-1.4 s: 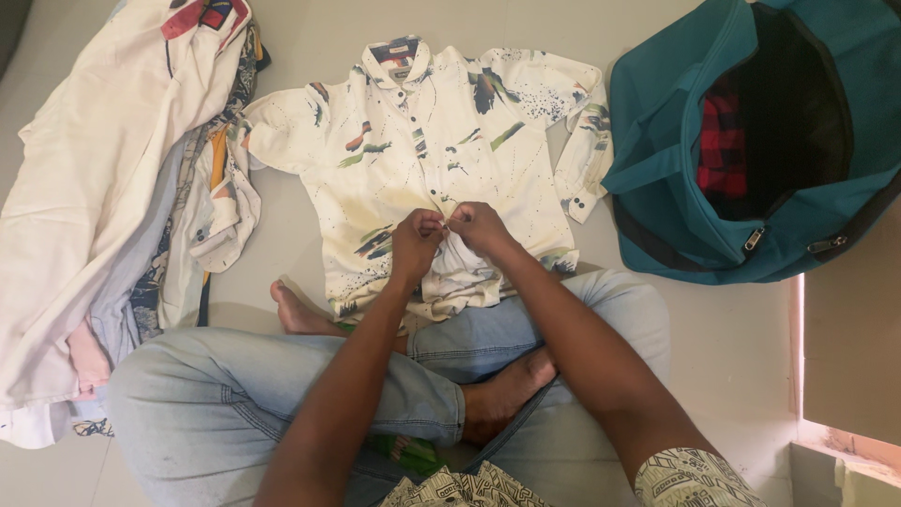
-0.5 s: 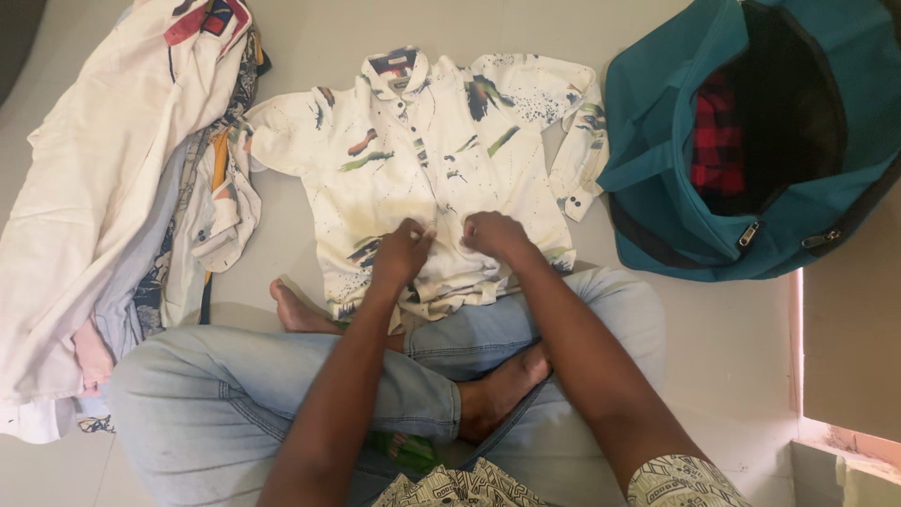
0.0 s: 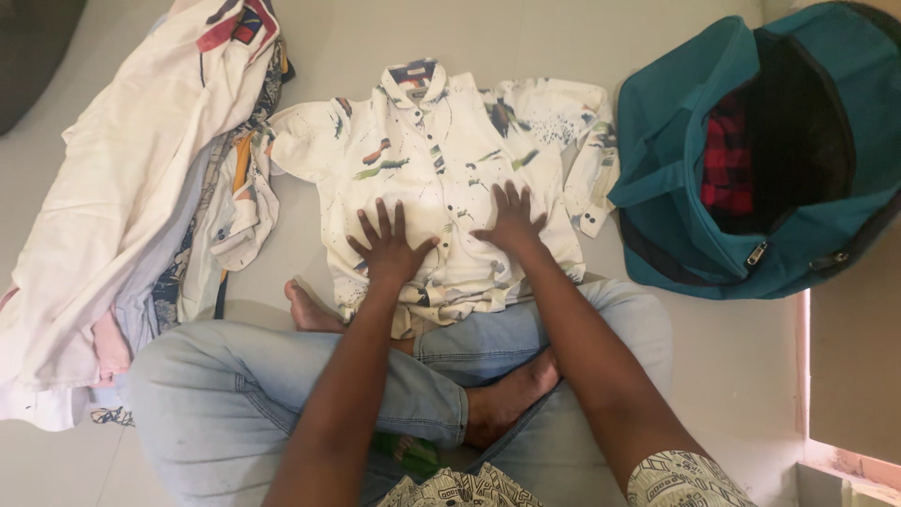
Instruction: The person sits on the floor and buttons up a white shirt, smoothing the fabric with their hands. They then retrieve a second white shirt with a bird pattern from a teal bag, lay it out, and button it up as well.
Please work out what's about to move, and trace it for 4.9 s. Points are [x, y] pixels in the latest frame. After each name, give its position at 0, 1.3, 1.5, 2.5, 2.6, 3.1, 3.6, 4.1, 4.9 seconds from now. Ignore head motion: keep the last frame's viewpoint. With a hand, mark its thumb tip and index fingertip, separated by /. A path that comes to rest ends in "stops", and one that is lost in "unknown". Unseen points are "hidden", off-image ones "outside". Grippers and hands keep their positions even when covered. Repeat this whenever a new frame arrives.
white shirt with colorful brushstroke print: [443, 194] [433, 197] [433, 197] [443, 207] stops
left hand: [438, 242]/[397, 202] [461, 325]/[431, 337] [465, 334]/[436, 343] [424, 269]/[386, 203] [424, 276]/[386, 207] [442, 238]/[433, 233] [448, 236]/[442, 234] stops
right hand: [472, 237]/[499, 185] [506, 252]/[513, 247] [502, 244]/[511, 244] [473, 238]/[498, 184] [471, 237]/[500, 181] [480, 215]/[491, 219] [447, 259]/[460, 245] [452, 245]/[458, 237] [457, 233]/[458, 231]

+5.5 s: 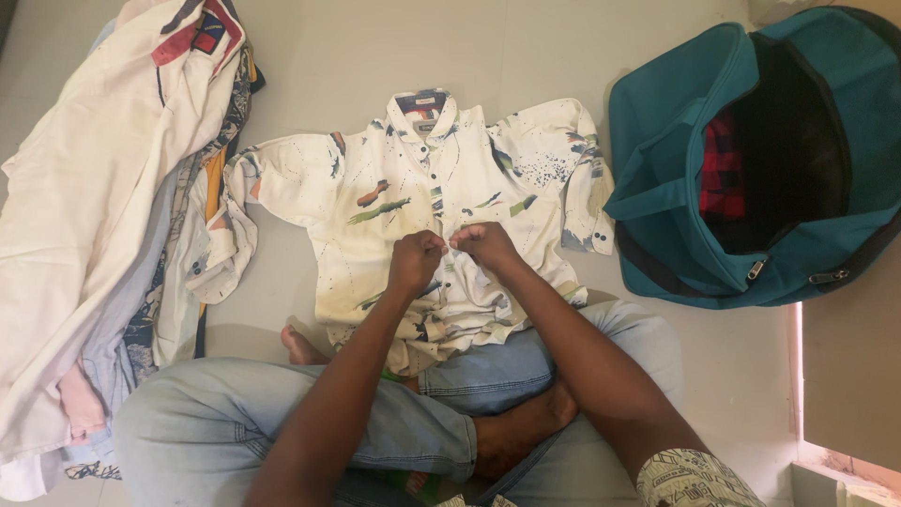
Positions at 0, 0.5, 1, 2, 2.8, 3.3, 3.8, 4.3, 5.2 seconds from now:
left hand: [444, 248]/[441, 248] [444, 252]/[443, 250] [441, 248]/[440, 247] [442, 245]/[442, 249] [443, 244]/[442, 251] [441, 242]/[441, 246] [434, 243]/[429, 232] [420, 247]/[422, 236] [428, 249]/[389, 207]
right hand: [454, 245]/[453, 245] [453, 248]/[453, 249] [450, 249]/[453, 251] [453, 248]/[454, 245] [456, 249]/[454, 243] [452, 250]/[453, 242] [474, 231]/[470, 228] [481, 251]/[481, 245] [476, 237]/[496, 194]

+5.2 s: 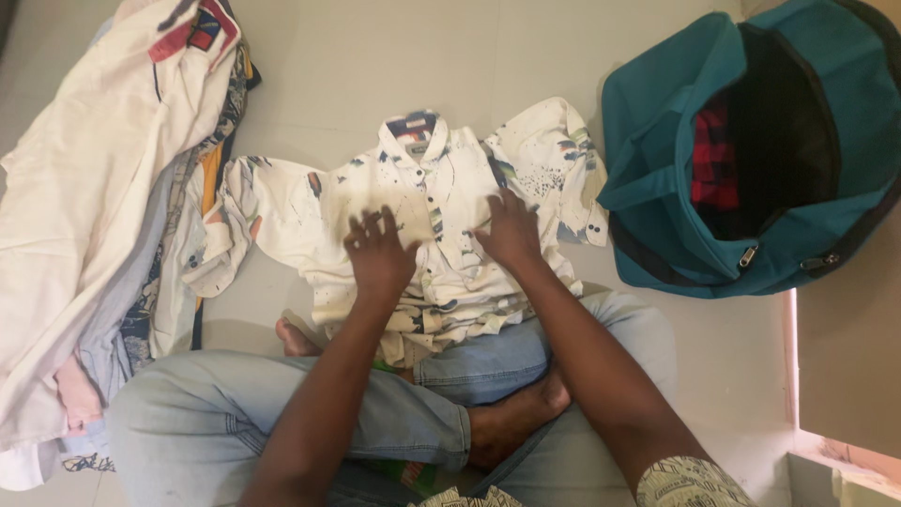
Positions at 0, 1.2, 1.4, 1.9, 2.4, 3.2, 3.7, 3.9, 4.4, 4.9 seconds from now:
left hand: [425, 247]/[386, 205] [435, 256]/[431, 242] stops
right hand: [472, 234]/[491, 193] [450, 267]/[456, 247] [446, 257]/[447, 240] [445, 241]/[448, 238] [446, 236]/[447, 239] [449, 239]/[449, 242] [446, 236]/[450, 237] [444, 238]/[450, 237] stops

